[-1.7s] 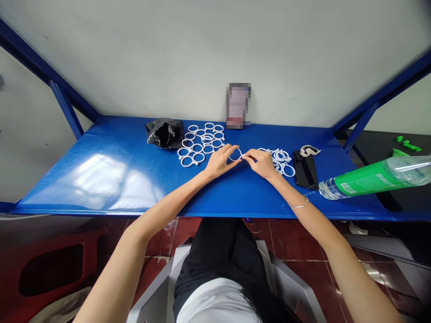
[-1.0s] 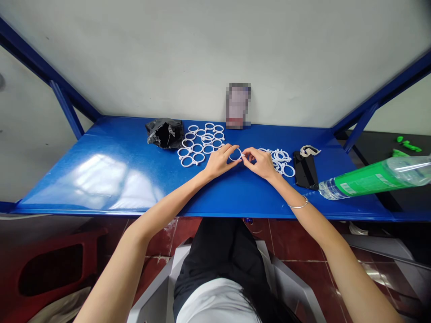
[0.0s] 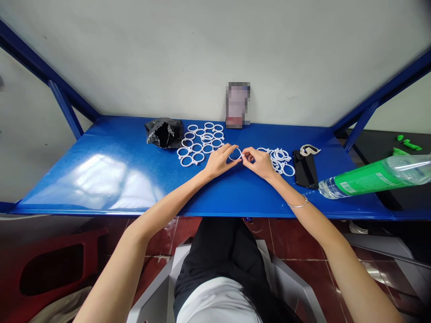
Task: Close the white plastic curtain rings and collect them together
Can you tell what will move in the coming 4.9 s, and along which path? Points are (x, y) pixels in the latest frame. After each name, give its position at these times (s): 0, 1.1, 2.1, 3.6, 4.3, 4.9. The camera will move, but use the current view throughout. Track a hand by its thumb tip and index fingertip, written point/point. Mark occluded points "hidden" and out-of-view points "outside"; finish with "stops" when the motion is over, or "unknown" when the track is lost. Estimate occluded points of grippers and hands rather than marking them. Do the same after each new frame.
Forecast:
white plastic curtain ring: (234, 154) (234, 154) (235, 149) (242, 147) (233, 151) (221, 149)
left hand: (240, 158)/(238, 148) (240, 158)/(237, 148) (235, 145)/(235, 150) (237, 153)/(239, 146) (235, 161)/(238, 155) (227, 152)/(225, 154)
right hand: (243, 156)/(241, 156) (243, 156)/(241, 155) (241, 153)/(238, 151) (248, 153)/(247, 155) (243, 158)/(241, 156) (258, 147)/(261, 147)

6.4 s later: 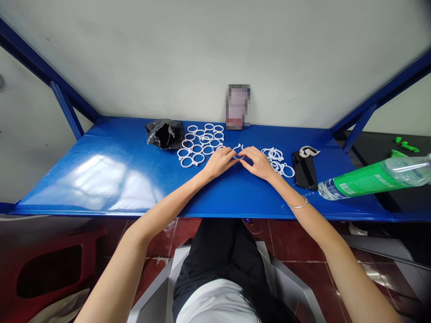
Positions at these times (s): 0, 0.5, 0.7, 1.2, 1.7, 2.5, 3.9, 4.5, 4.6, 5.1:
left hand: (239, 159)/(234, 158) (238, 151)/(235, 159) (236, 147)/(235, 156) (236, 147)/(235, 156) (242, 156)/(237, 143) (243, 159)/(238, 147) (244, 161)/(238, 149) (241, 159)/(240, 145) (241, 160)/(240, 147) (244, 164)/(240, 152)
right hand: (241, 159)/(238, 158) (244, 154)/(239, 147) (244, 153)/(240, 148) (244, 153)/(242, 150) (244, 154)/(240, 152) (243, 155)/(239, 155) stops

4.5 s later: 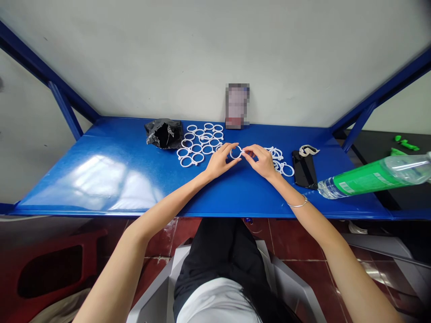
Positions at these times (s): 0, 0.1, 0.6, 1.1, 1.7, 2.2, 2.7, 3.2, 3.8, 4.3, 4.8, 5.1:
left hand: (241, 158)/(240, 145) (241, 159)/(240, 146) (244, 163)/(239, 151) stops

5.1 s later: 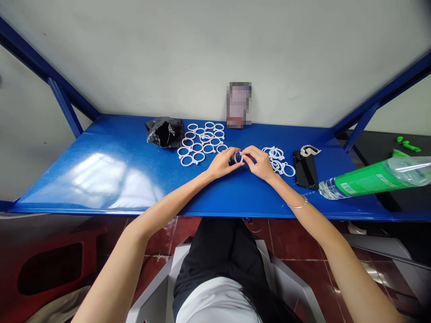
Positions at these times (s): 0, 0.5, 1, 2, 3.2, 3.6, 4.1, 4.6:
left hand: (245, 163)/(241, 153) (245, 163)/(241, 152) (244, 161)/(242, 150) (239, 155)/(240, 142) stops

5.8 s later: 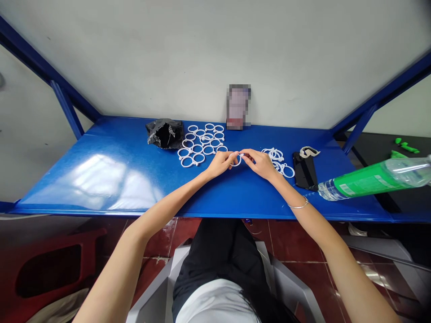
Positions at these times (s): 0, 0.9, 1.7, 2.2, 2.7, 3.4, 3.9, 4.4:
left hand: (239, 151)/(236, 165) (241, 157)/(235, 166) (242, 158)/(240, 163) (247, 160)/(243, 166) (245, 160)/(239, 166) (241, 160)/(241, 165) (247, 162)/(242, 168) (247, 164)/(241, 171)
right hand: (242, 157)/(239, 154) (241, 159)/(242, 158) (243, 156)/(246, 156) (244, 160)/(243, 162) (245, 163)/(243, 162) (245, 165)/(245, 161) stops

